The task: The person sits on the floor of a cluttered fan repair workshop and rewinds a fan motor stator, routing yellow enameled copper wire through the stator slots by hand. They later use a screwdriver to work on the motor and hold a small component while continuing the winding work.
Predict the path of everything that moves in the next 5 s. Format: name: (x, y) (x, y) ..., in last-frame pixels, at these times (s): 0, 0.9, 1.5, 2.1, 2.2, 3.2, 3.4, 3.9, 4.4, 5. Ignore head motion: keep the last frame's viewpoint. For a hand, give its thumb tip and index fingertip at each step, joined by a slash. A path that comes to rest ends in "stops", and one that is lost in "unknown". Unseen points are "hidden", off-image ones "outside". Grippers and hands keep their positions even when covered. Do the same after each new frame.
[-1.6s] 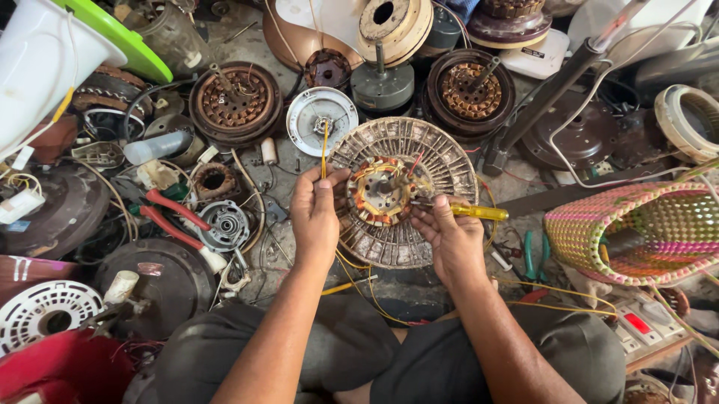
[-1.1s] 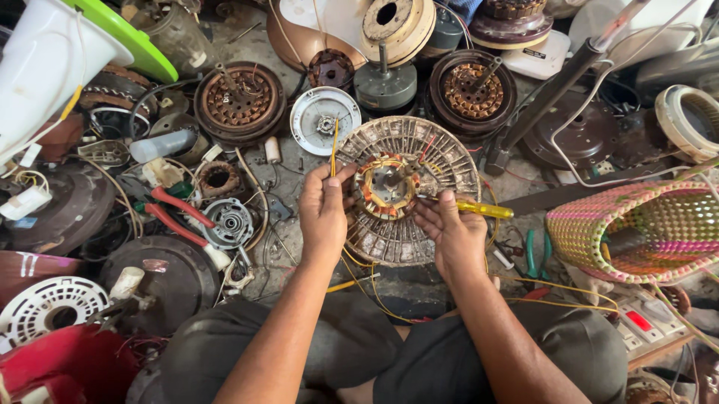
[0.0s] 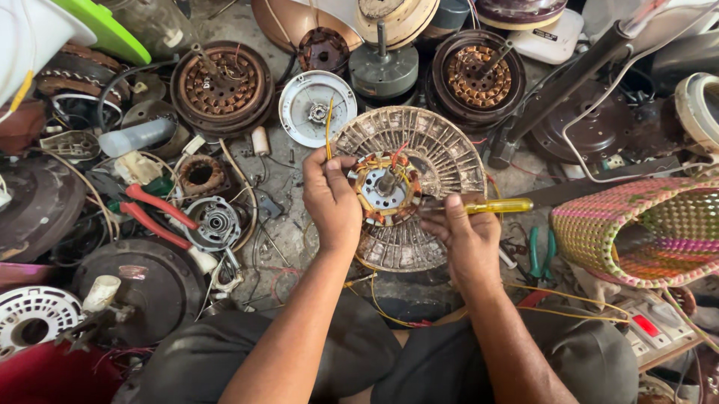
yellow-handled screwdriver: (485, 206) (479, 204) (478, 205) (479, 208) (479, 206) (479, 208) (479, 209) (476, 212) (476, 211) (463, 206)
right hand: (456, 197)/(446, 201) (441, 200)/(439, 199) (443, 199)/(439, 197) (437, 202)/(438, 201) (439, 201)/(439, 200) (443, 204)/(442, 204) (440, 204)/(440, 203) (437, 206)/(435, 203) (437, 203)/(436, 201) (413, 220)/(424, 203)

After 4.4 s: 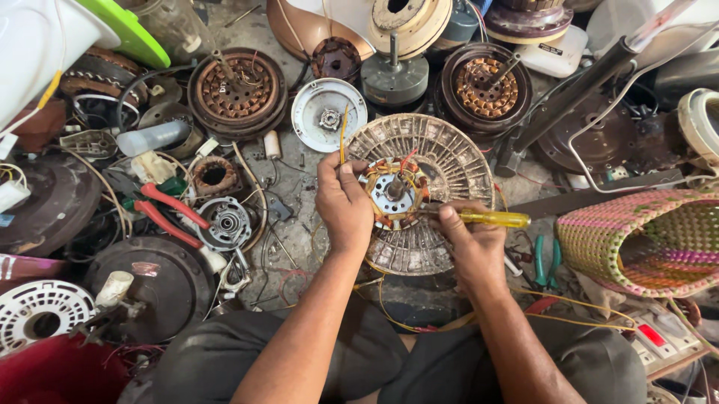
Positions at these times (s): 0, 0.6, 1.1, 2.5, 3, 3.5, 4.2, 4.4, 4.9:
yellow-handled screwdriver: (484, 217) (472, 212) (462, 201) (481, 195) (489, 190) (462, 188) stops
yellow wire test lead: (343, 144) (343, 145) (343, 145) (342, 144) (302, 155) (364, 232) (322, 218) (346, 182) (356, 177)
yellow wire test lead: hidden hidden hidden hidden hidden (370, 251) (457, 234) (444, 241) (432, 242)
left hand: (345, 167)/(346, 154) (345, 168)/(346, 154) (345, 168)/(347, 156) (345, 167)/(346, 154) (317, 173)/(315, 162) (366, 266)/(370, 261) (315, 248)/(315, 240) (318, 207)/(316, 198) (320, 196)/(327, 178)
right hand: (446, 208)/(445, 207) (421, 225)/(433, 208) (423, 215)/(429, 208) (450, 198)/(448, 206) (484, 213)/(501, 185) (376, 297)/(379, 284) (458, 269)/(454, 257) (458, 265)/(454, 255) (444, 268)/(443, 260)

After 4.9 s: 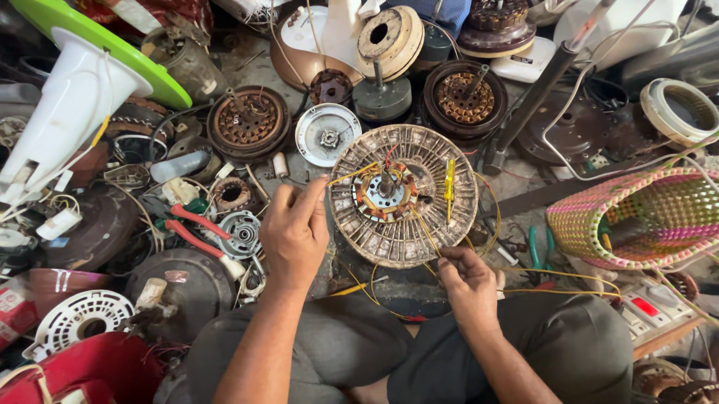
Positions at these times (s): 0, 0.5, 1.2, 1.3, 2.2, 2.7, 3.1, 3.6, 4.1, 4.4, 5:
yellow wire test lead: (348, 176) (364, 145) (367, 139) (368, 140) (365, 187) (360, 202) stops
left hand: (320, 195)/(323, 178) (323, 158)/(337, 139) (325, 148)/(341, 133) (324, 149)/(341, 133) (324, 193)/(339, 178) (324, 214)/(341, 195) stops
right hand: (442, 261)/(441, 253) (439, 263)/(437, 255) (439, 263)/(438, 254) (439, 263)/(438, 255) (440, 263)/(439, 255) (440, 262)/(439, 255) (441, 261)/(441, 253) (442, 263)/(443, 254) (449, 250)/(457, 246) stops

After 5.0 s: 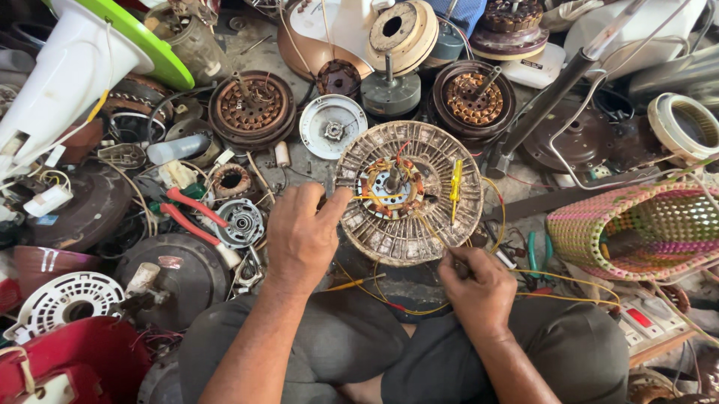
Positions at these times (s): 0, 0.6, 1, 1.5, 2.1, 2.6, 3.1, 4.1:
yellow wire test lead: (365, 198) (364, 197) (363, 198) (363, 198) (363, 197) (363, 198) (360, 197) (327, 256)
left hand: (326, 210)/(345, 190) (327, 208)/(346, 190) (328, 208)/(347, 190) (330, 209)/(348, 190) (330, 208)/(348, 189) (330, 209)/(347, 190) (324, 208)/(338, 191) (341, 282)/(347, 284)
right hand: (447, 253)/(456, 250) (448, 254)/(455, 252) (449, 253)/(456, 250) (446, 253)/(452, 249) (446, 254)/(452, 250) (446, 254)/(452, 250) (458, 248)/(466, 246) (422, 348)/(420, 329)

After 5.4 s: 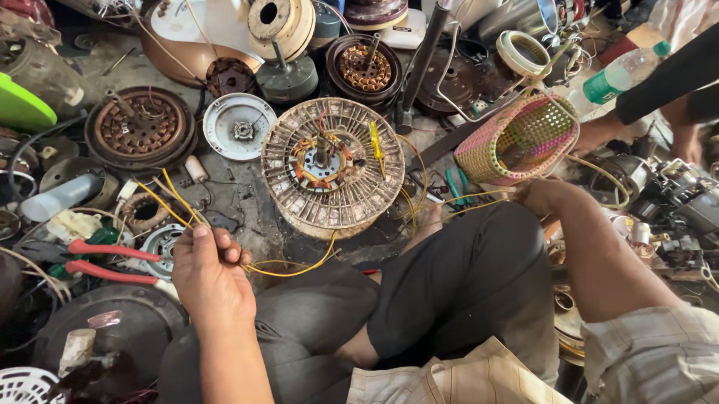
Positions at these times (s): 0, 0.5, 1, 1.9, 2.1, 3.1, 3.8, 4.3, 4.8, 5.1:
yellow wire test lead: (182, 201) (185, 202) (176, 211) (174, 171) stops
yellow wire test lead: (165, 208) (167, 207) (181, 221) hidden hidden hidden hidden hidden hidden hidden
small round dark tin: hidden hidden hidden hidden hidden (379, 267) (358, 276) (350, 274) (364, 276) (346, 271)
left hand: (199, 226)/(203, 232) (200, 225)/(204, 232) (204, 241)/(189, 228) (230, 225)/(184, 215) (232, 226)/(188, 214) (341, 255)/(357, 252) (335, 260)/(349, 258) (332, 257)/(355, 255) (353, 257)/(366, 252) (385, 274)/(393, 270)
right hand: (507, 217)/(500, 208) (497, 201)/(495, 202) (462, 166)/(450, 154) (409, 190)/(420, 177) (416, 198)/(415, 176) (395, 269)/(392, 240) (389, 201)/(396, 202) (384, 195)/(394, 191) (431, 226)/(427, 229) (398, 276)/(401, 277)

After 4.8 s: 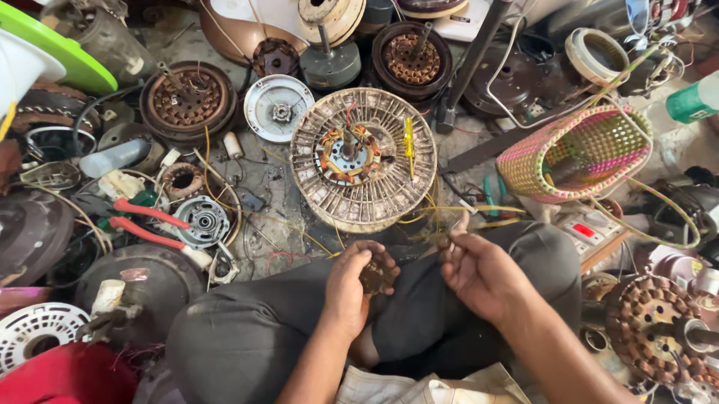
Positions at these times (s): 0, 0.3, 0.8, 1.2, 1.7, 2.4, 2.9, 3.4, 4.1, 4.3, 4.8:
yellow-handled screwdriver: (409, 141) (409, 141) (409, 141) (412, 147) (412, 229) (380, 227) (390, 211) (388, 212) (384, 214) (388, 211) (449, 193)
small round dark tin: (375, 275) (358, 267) (328, 253) (312, 219) (325, 223) stops
left hand: (368, 254)/(381, 251) (398, 277)/(406, 274) (319, 231)/(328, 231) (288, 199)/(298, 200) (303, 204)/(312, 206) (306, 205)/(314, 207) stops
right hand: (455, 235)/(451, 237) (411, 281)/(414, 283) (413, 230)/(419, 218) (421, 175)/(422, 163) (372, 231)/(377, 223) (350, 228)/(353, 218) (367, 210)/(363, 212) (366, 211)/(365, 212) (357, 214)/(355, 214) (365, 212)/(361, 213) (427, 184)/(413, 180)

